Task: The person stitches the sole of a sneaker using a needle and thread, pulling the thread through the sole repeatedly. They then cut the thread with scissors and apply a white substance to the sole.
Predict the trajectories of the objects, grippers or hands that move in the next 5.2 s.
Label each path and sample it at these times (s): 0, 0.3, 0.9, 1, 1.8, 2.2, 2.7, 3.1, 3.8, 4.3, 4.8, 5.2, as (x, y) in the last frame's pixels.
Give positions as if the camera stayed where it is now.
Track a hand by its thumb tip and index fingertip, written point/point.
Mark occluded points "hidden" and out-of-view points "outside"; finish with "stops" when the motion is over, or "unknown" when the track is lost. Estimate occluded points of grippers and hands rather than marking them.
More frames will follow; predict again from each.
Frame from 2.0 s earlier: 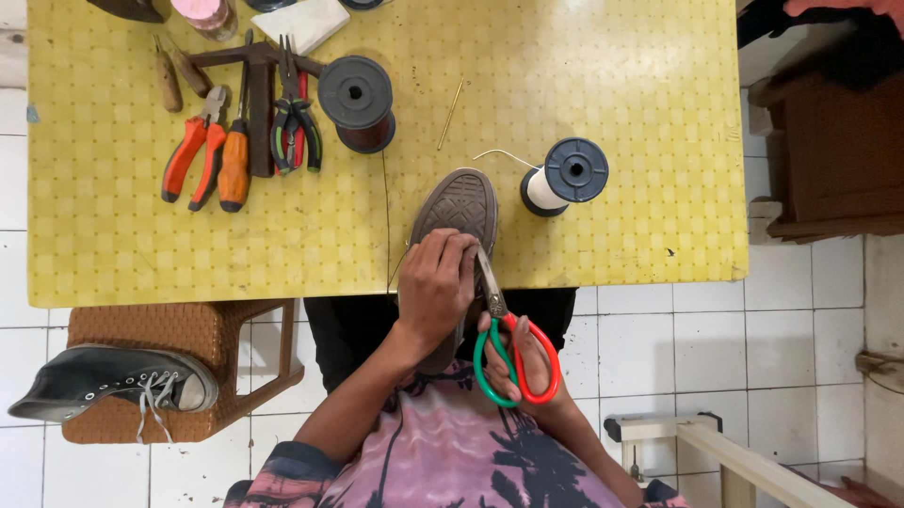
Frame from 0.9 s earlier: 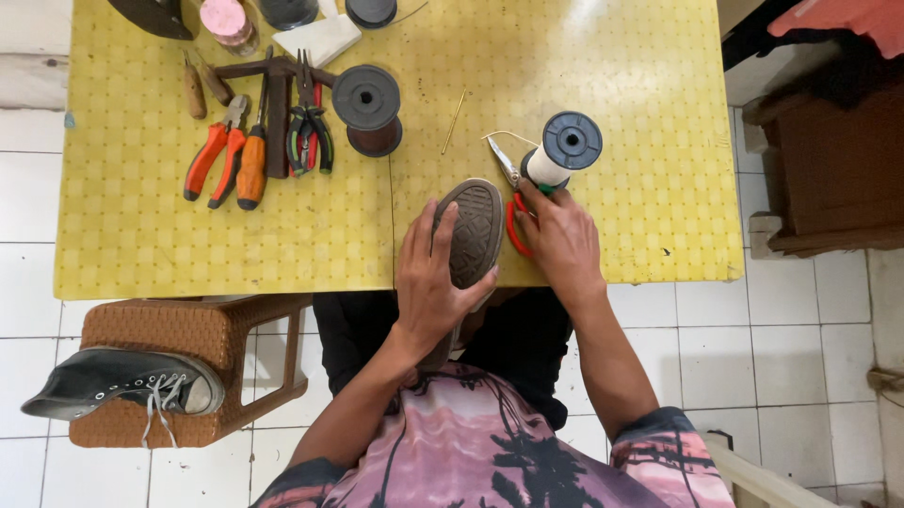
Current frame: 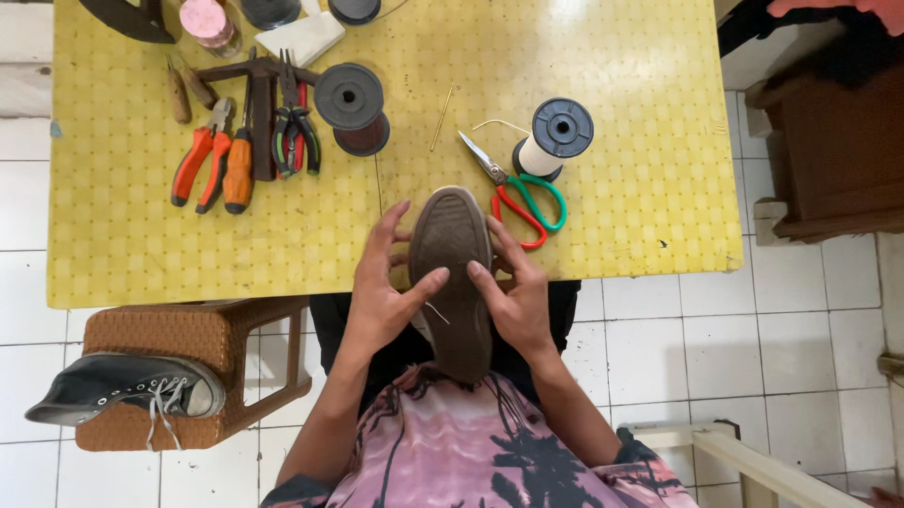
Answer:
sneaker with brown sole: (453, 282) (464, 324) (456, 331) (455, 331) (450, 360) (434, 361) (422, 342) (409, 334) (410, 329) (429, 304) (416, 316) (411, 317)
left hand: (447, 274)/(405, 202) (452, 321)/(456, 236) (455, 317)/(449, 279) (454, 316)/(446, 281) (468, 365)/(469, 322) (452, 357)/(452, 323) (422, 318)/(432, 289) (391, 288)/(409, 270) (375, 263)/(399, 256) (414, 301)/(387, 236) (396, 300)/(382, 251) (391, 299)/(374, 252)
right hand: (474, 265)/(492, 217) (494, 332)/(496, 278) (476, 330)/(491, 296) (476, 330)/(487, 296) (486, 339)/(489, 326) (462, 339)/(461, 324) (443, 292)/(433, 293) (459, 317)/(451, 311) (451, 333)/(445, 290) (469, 297)/(471, 255) (469, 303)/(463, 271) (466, 312)/(461, 270)

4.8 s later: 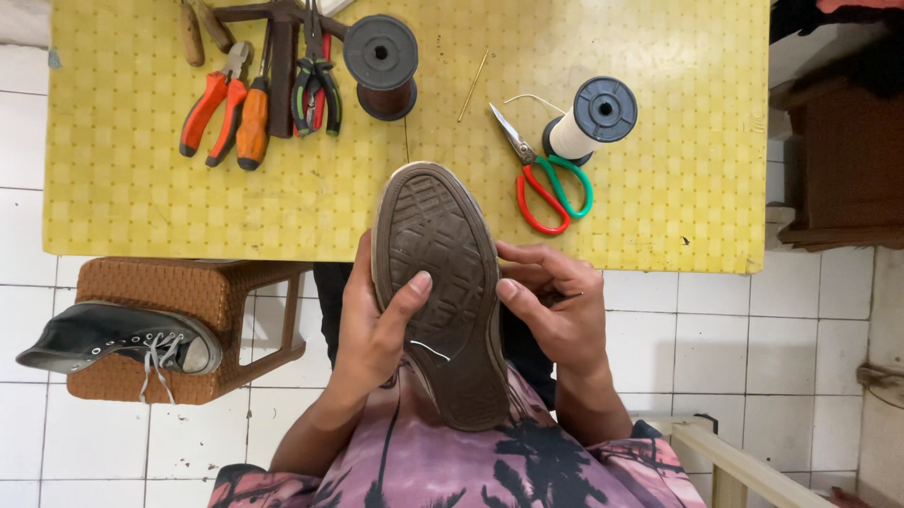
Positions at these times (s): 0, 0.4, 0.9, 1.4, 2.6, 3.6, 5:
sneaker with brown sole: (442, 294) (439, 294) (440, 294) (442, 297) (447, 297) (500, 259) (477, 261)
left hand: (426, 275)/(411, 222) (422, 274)/(405, 223) (425, 275)/(405, 218) (429, 279)/(411, 225) (426, 260)/(421, 219) (468, 284)/(440, 212) (457, 280)/(418, 209)
right hand: (498, 284)/(494, 250) (494, 293)/(492, 249) (491, 297)/(492, 251) (497, 299)/(496, 255) (504, 287)/(501, 250) (560, 252)/(557, 217) (532, 256)/(538, 209)

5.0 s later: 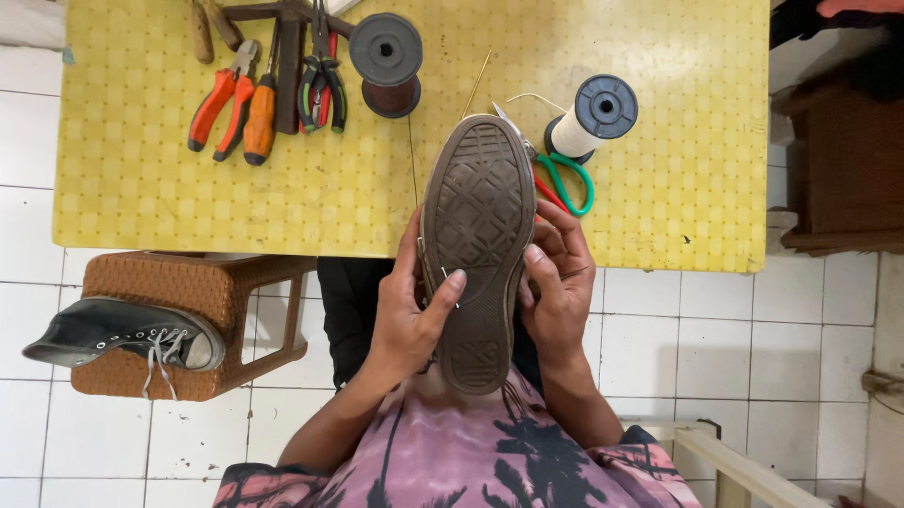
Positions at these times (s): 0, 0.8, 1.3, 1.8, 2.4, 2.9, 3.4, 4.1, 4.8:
sneaker with brown sole: (477, 254) (427, 216) (422, 209) (426, 209) (414, 209) (443, 194) stops
small white glue bottle: hidden outside outside outside (475, 97) (473, 262) (466, 248) (484, 237) (481, 254)
small white glue cap: hidden outside outside outside (512, 47) (463, 234) (425, 213) (401, 189) (378, 166)
left hand: (458, 271)/(420, 202) (432, 200)/(414, 139) (424, 172)/(420, 131) (434, 176)/(429, 134) (397, 189)/(371, 132) (454, 230)/(481, 257) (409, 208)/(457, 224) (406, 181)/(407, 168) (465, 229)/(477, 233)
right hand: (532, 249)/(538, 203) (499, 117)/(491, 89) outside outside (509, 57)/(487, 66) (482, 265)/(472, 250) (475, 249)/(449, 237) (488, 245)/(474, 200) (479, 261)/(472, 220)

